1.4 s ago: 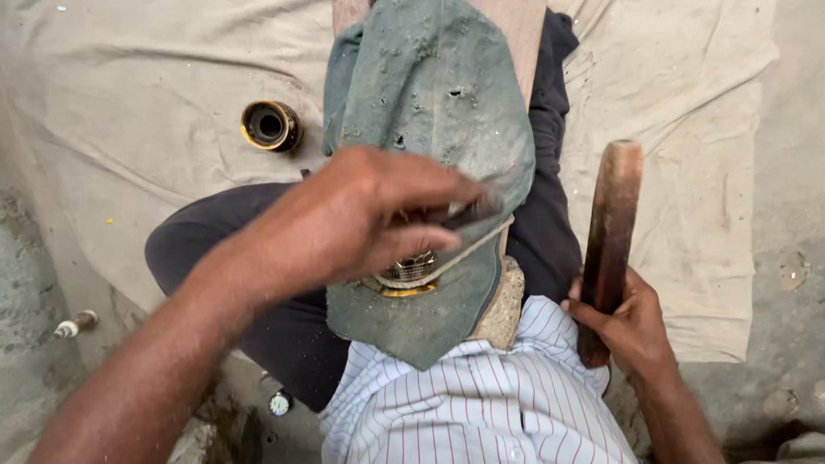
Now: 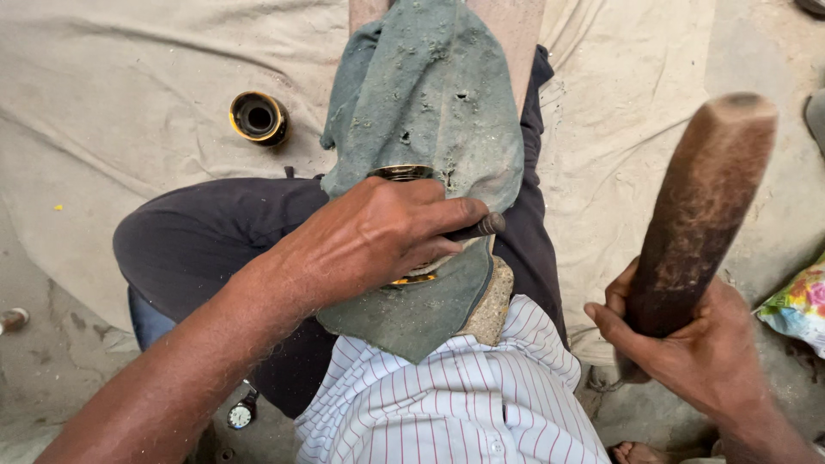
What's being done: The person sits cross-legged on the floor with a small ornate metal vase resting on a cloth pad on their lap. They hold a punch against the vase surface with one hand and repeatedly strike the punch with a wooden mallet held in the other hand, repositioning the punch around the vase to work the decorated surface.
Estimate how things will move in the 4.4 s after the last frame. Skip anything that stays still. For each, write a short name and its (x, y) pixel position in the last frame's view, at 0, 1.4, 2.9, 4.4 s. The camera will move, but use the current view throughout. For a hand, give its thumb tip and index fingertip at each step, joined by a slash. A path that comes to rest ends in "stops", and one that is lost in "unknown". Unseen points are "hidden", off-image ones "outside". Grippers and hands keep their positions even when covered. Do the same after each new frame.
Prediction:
dark wooden mallet stick: (690, 226) (695, 269) (635, 211) outside
metal engraving punch: (474, 228) (478, 240) (372, 172) (348, 209)
left hand: (458, 255)/(480, 219) (451, 267)/(489, 223) (388, 208)/(376, 150) (375, 224)/(353, 183)
right hand: (596, 312)/(615, 293) (580, 339)/(601, 312) (603, 274)/(615, 224) (646, 117)/(639, 81)

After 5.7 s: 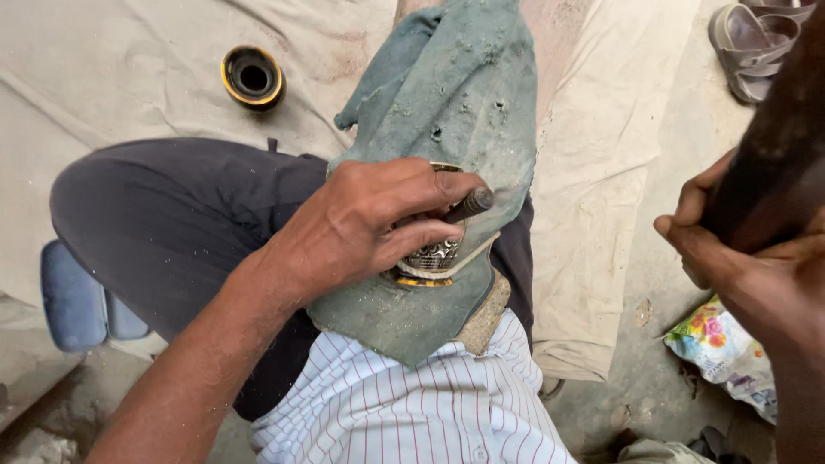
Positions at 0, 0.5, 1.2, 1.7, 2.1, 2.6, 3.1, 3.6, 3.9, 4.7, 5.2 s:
dark wooden mallet stick: (780, 148) (732, 173) (652, 191) (760, 249) (743, 122) (509, 133) (572, 50) (755, 208) (540, 238) (530, 251) (522, 213)
metal engraving punch: (464, 209) (462, 221) (474, 193) (473, 216) (387, 172) (378, 202) (378, 186) (420, 236) (406, 256) (418, 283) (390, 226)
left hand: (456, 241)/(476, 186) (447, 248)/(470, 206) (463, 234)/(487, 181) (460, 239)/(492, 200) (408, 196)/(398, 159) (406, 203)/(385, 195) (411, 199)/(392, 204) (448, 249)/(439, 232) (441, 254)/(420, 250) (455, 263)/(429, 269) (406, 241)/(401, 217)
right hand: (676, 213)/(702, 194) (661, 246)/(683, 218) (651, 264)/(673, 242) (654, 254)/(679, 222) (632, 234)/(657, 196) (644, 118)/(569, 56) (619, 90)/(587, 57) (623, 252)/(663, 195) (627, 265)/(627, 220) (642, 239)/(602, 179) (496, 280)/(490, 244)

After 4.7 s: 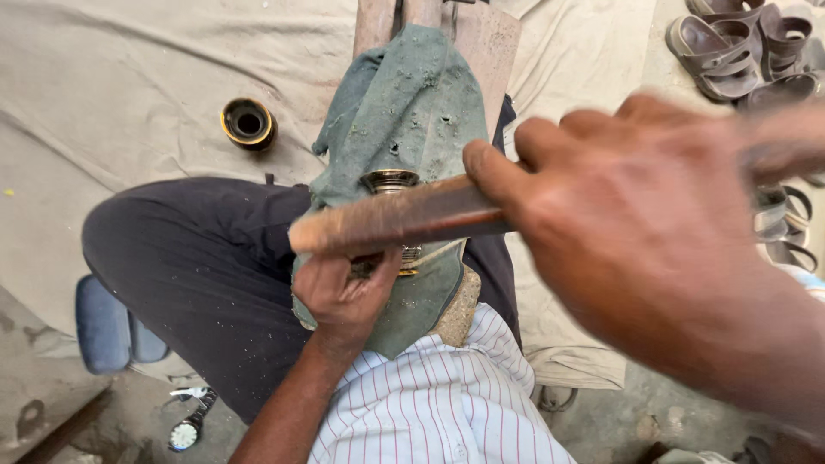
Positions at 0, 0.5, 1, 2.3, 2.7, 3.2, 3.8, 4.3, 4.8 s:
dark wooden mallet stick: (445, 210) (470, 198) (529, 203) (548, 269) (536, 280) (587, 283) (503, 288) (566, 298) (576, 296)
metal engraving punch: (365, 263) (343, 218) (438, 179) (458, 208) (458, 208) (455, 213) (453, 217) (456, 220) (457, 225)
left hand: (399, 242)/(373, 249) (359, 231)/(354, 209) (438, 211)/(444, 168) (437, 225)/(467, 198) (440, 226)/(475, 202) (434, 229)/(475, 208) (432, 233)/(481, 216) (436, 231)/(479, 217) (434, 238)/(471, 228)
right hand: (539, 185)/(496, 135) (451, 263)/(444, 231) (490, 268)/(504, 235) (500, 309)/(517, 297) (495, 309)/(515, 305) (504, 304)/(516, 305) (493, 314)/(505, 316) (500, 311)/(514, 306) (500, 308)/(512, 303)

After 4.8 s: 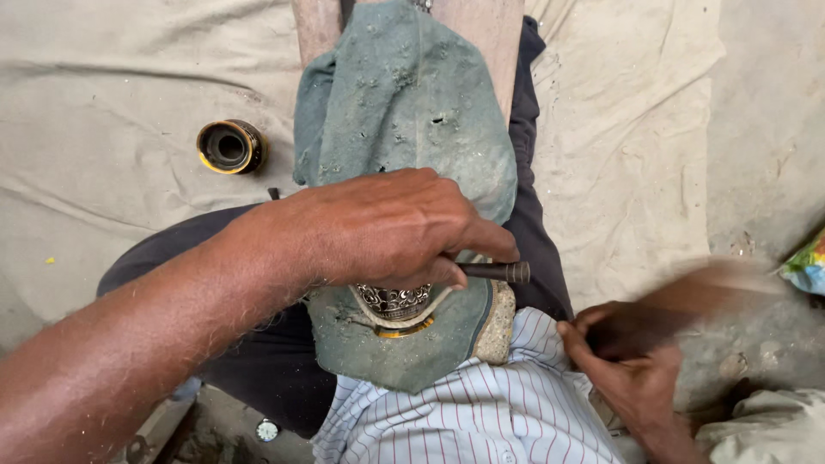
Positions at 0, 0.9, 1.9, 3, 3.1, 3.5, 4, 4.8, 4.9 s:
dark wooden mallet stick: (670, 309) (574, 266) (589, 255) (704, 172) (723, 204) (707, 211) (813, 190) (633, 213) (602, 219)
metal engraving punch: (490, 271) (490, 241) (368, 223) (398, 285) (400, 294) (416, 301) (401, 282) (408, 280) (413, 274)
left hand: (461, 299)/(511, 266) (464, 274)/(510, 225) (389, 253)/(381, 200) (405, 314)/(396, 264) (406, 318)/(401, 280) (411, 324)/(418, 286) (407, 311)/(397, 268) (410, 304)/(406, 261) (415, 302)/(409, 255)
right hand: (564, 327)/(579, 319) (550, 315)/(563, 300) (550, 290)/(561, 276) (589, 304)/(610, 256) (629, 285)/(646, 256) (652, 277)/(651, 242) (665, 277)/(682, 251) (672, 280)/(657, 229) (654, 271)/(653, 238)

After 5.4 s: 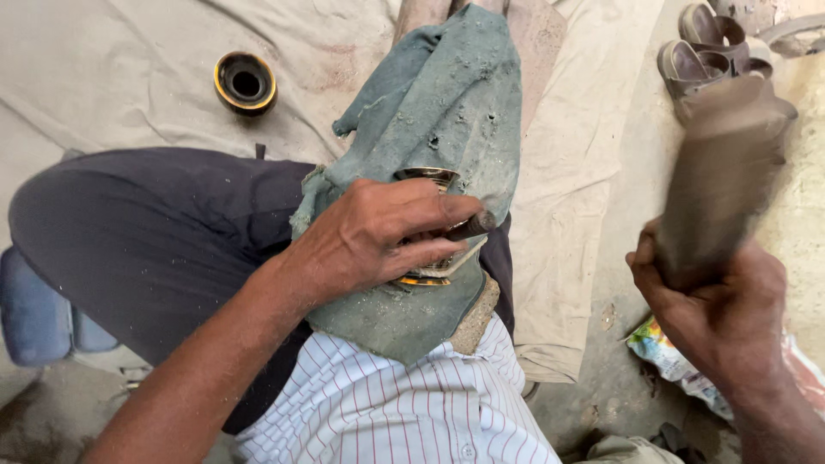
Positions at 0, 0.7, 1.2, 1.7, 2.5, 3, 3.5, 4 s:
dark wooden mallet stick: (715, 187) (674, 206) (592, 238) (695, 340) (609, 143) (559, 137) (522, 128) (509, 120)
metal engraving punch: (468, 228) (470, 232) (466, 237) (361, 153) (422, 191) (437, 186) (448, 191) (449, 190)
left hand: (455, 254)/(476, 207) (455, 256)/(481, 212) (456, 255)/(472, 224) (391, 179)/(375, 133) (446, 205)/(427, 175) (459, 207)/(440, 177) (464, 208)/(454, 176) (463, 206)/(454, 174)
right hand: (649, 251)/(665, 236) (639, 259)/(644, 229) (632, 260)/(646, 238) (544, 306)/(596, 290) (621, 210)/(635, 182) (657, 170)/(644, 127) (631, 179)/(620, 142) (614, 181)/(604, 140)

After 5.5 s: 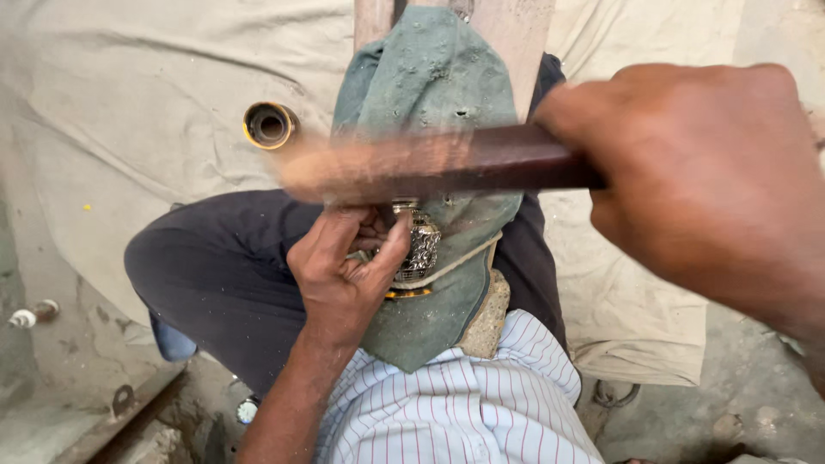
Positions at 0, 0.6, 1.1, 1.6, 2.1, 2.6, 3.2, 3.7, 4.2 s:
dark wooden mallet stick: (458, 161) (588, 92) (476, 161) (473, 195) (455, 185) (446, 179) (529, 104) (459, 129) (488, 111)
metal engraving punch: (385, 215) (380, 232) (389, 219) (403, 234) (402, 228) (403, 223) (407, 219) (409, 223) (379, 238)
left hand: (407, 219)/(384, 203) (408, 247)/(388, 214) (415, 240)/(389, 201) (420, 242)/(406, 214) (419, 236)/(400, 213) (419, 234)/(401, 221) (418, 235)/(403, 205) (421, 237)/(404, 208) (409, 244)/(388, 212)
right hand: (581, 165)/(548, 106) (591, 187)/(605, 153) (604, 188)/(587, 140) (574, 189)/(555, 148) (578, 205)/(546, 153) (560, 190)/(535, 155) (551, 184)/(547, 155) (569, 186)/(569, 160) (580, 180)/(575, 144)

